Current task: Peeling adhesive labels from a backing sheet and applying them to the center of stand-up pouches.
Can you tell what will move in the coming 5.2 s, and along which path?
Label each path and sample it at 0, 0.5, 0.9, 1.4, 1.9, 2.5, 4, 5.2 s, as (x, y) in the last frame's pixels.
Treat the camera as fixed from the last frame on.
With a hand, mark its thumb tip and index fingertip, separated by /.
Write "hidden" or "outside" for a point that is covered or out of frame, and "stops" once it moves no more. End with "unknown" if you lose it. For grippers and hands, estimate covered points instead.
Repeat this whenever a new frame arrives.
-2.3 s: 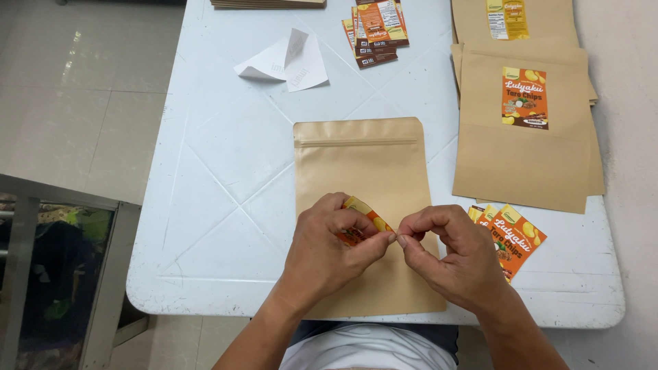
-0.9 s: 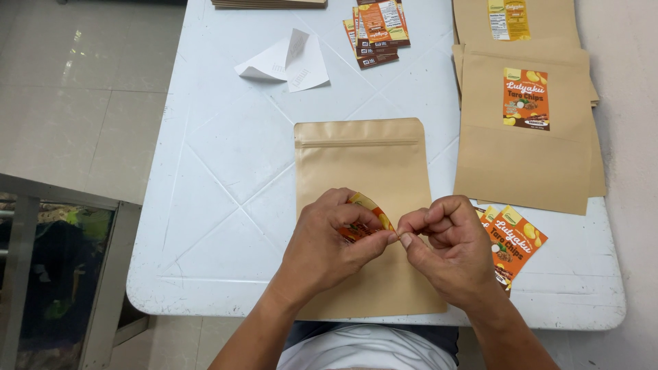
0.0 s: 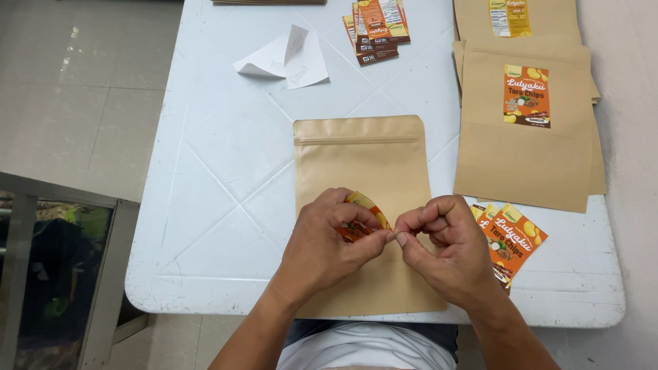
orange taro chips label: (364, 217) (364, 216) (364, 216) (369, 198) (360, 201) (356, 203) (357, 201) (374, 201)
left hand: (391, 235)/(379, 232) (389, 236)/(379, 231) (391, 235)/(379, 232) (385, 229)/(387, 221) (386, 229)/(386, 231) (383, 230)/(384, 232) (383, 228)/(383, 236) (391, 238)/(386, 242)
right hand: (402, 239)/(424, 223) (403, 241)/(428, 224) (402, 240)/(425, 222) (409, 223)/(434, 210) (402, 229)/(430, 218) (398, 230)/(420, 217) (399, 235)/(422, 225) (406, 237)/(435, 226)

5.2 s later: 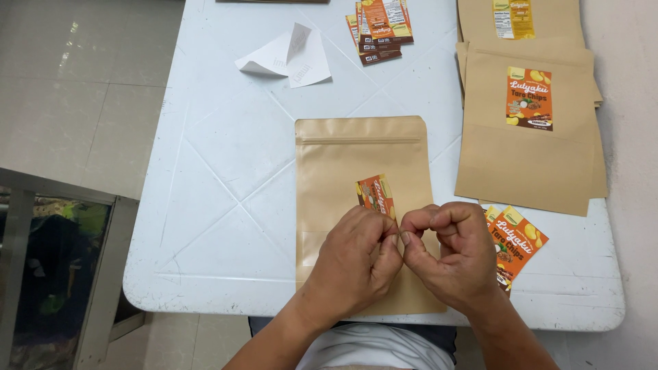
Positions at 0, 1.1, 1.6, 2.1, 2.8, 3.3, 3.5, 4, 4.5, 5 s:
orange taro chips label: (376, 201) (384, 201) (393, 217) (384, 203) (392, 214) (389, 223) (391, 229) (364, 184) stops
left hand: (393, 239)/(388, 242) (395, 238)/(391, 243) (385, 236)/(388, 242) (395, 237)/(389, 240) (392, 241)/(393, 247) (388, 235)/(395, 236) (379, 226)/(362, 188) (352, 177)/(344, 168) (363, 209)/(349, 149) (364, 208)/(348, 145)
right hand: (408, 238)/(438, 227) (411, 238)/(448, 224) (417, 230)/(448, 217) (411, 238)/(443, 222) (424, 230)/(452, 215) (390, 256)/(380, 228) (396, 243)/(379, 235) (375, 196)/(383, 201) (383, 198)/(395, 200) (384, 199)/(396, 201)

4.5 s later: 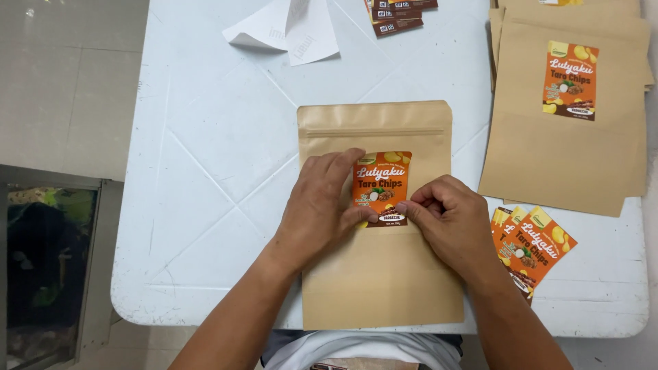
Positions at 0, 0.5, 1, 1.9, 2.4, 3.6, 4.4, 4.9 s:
orange taro chips label: (380, 189) (383, 187) (382, 189) (382, 190) (383, 177) (377, 227) (384, 223) (448, 187)
kraft stand-up pouch: (378, 211) (378, 211) (378, 211) (378, 211) (378, 211) (380, 254) (389, 252) (444, 222)
white label backing sheet: hidden hidden hidden hidden (370, 188) (290, 18) (301, 33) (301, 33)
left hand: (378, 216)/(363, 147) (378, 215)/(362, 141) (380, 217)/(361, 145) (341, 185)/(333, 134) (366, 181)/(333, 125) (296, 58)/(272, 43) (278, 147)/(274, 128) (278, 153)/(273, 133)
right hand: (401, 202)/(414, 204) (402, 203)/(414, 205) (401, 198)/(412, 198) (400, 148)/(404, 147) (391, 158)/(388, 155) (364, 289)/(363, 250) (406, 342)/(387, 318) unknown

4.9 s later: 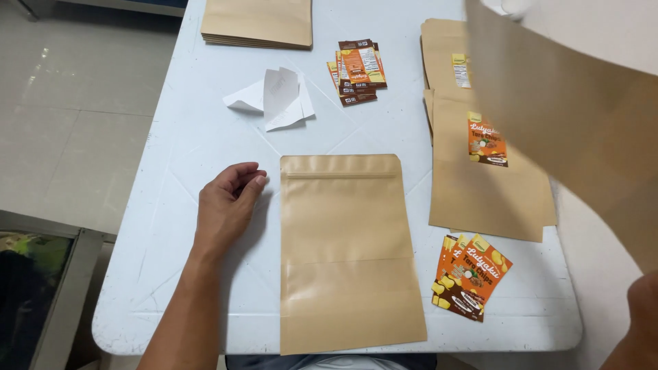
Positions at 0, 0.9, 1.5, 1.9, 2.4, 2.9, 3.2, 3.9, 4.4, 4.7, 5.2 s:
orange taro chips label: (403, 198) (492, 134) stops
orange taro chips label: (476, 271) (473, 262) (458, 257) (355, 257) (352, 267) (353, 266) (353, 264) (353, 260) (351, 257) (358, 244) (352, 235)
kraft stand-up pouch: (407, 228) (495, 157) stops
left hand: (261, 180)/(258, 166) (264, 175)/(261, 165) (328, 225)/(332, 214) (358, 254)/(358, 256) (379, 261)/(352, 266) (381, 264)/(353, 267) (380, 260)/(353, 265) (377, 254)/(350, 264) (379, 258)/(351, 261) (373, 252)/(358, 232) (373, 264)/(375, 261)

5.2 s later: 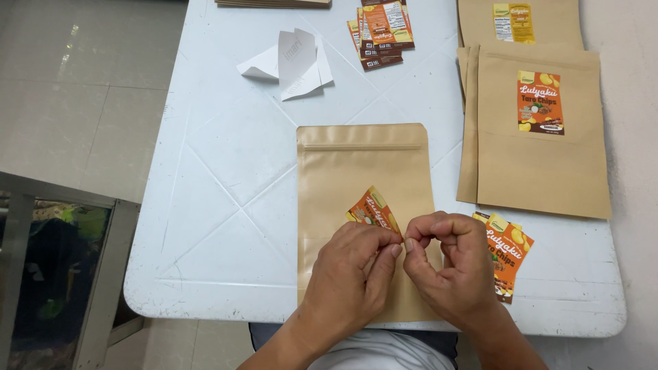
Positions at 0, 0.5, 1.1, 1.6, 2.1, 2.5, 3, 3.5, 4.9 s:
orange taro chips label: (373, 217) (372, 215) (387, 262) (388, 240) (366, 197) stops
left hand: (396, 248)/(398, 244) (393, 244)/(393, 245) (368, 237)/(371, 242) (379, 222)/(357, 188) (359, 197)/(346, 146) (358, 198)/(340, 153) (365, 215)/(351, 180) (369, 220)/(352, 180) (369, 220)/(352, 181)
right hand: (411, 245)/(438, 234) (406, 247)/(415, 259) (402, 242)/(391, 241) (394, 240)/(378, 225) (370, 199)/(384, 205) (372, 205)/(393, 203) (374, 208)/(395, 205) (374, 208)/(395, 206) (379, 157)/(403, 167)

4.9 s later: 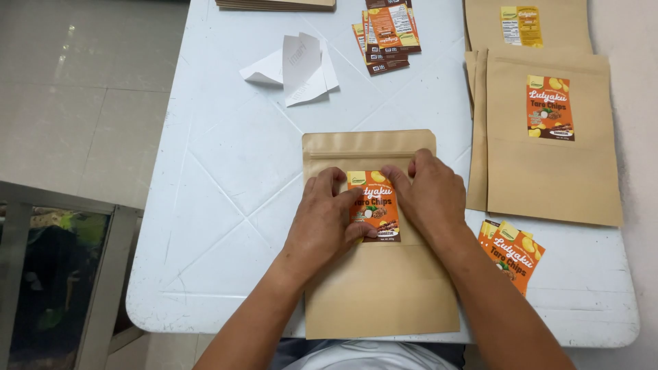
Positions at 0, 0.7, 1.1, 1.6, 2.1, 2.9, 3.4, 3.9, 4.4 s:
orange taro chips label: (373, 206) (376, 189) (367, 203) (368, 207) (375, 214) (474, 160) (543, 123) stops
kraft stand-up pouch: (376, 230) (376, 230) (376, 230) (376, 230) (376, 240) (581, 168) (551, 143) stops
white label backing sheet: hidden (369, 195) (323, 257) (293, 253) (252, 241) (239, 247) (281, 192) (304, 61) (312, 71)
left hand: (378, 233)/(360, 192) (371, 203)/(336, 152) (299, 275)/(285, 221) (274, 265)/(268, 264) (237, 255)/(232, 248) (231, 255)/(227, 246) (259, 227)/(263, 210) (311, 91)/(298, 80) (317, 230)/(303, 200)
right hand: (386, 167)/(411, 178) (388, 182)/(382, 180) (351, 226)/(372, 189) (335, 247)/(349, 198) (354, 333)/(370, 262) outside (576, 220)/(570, 203) (575, 214)/(584, 204) (505, 283)/(545, 241)

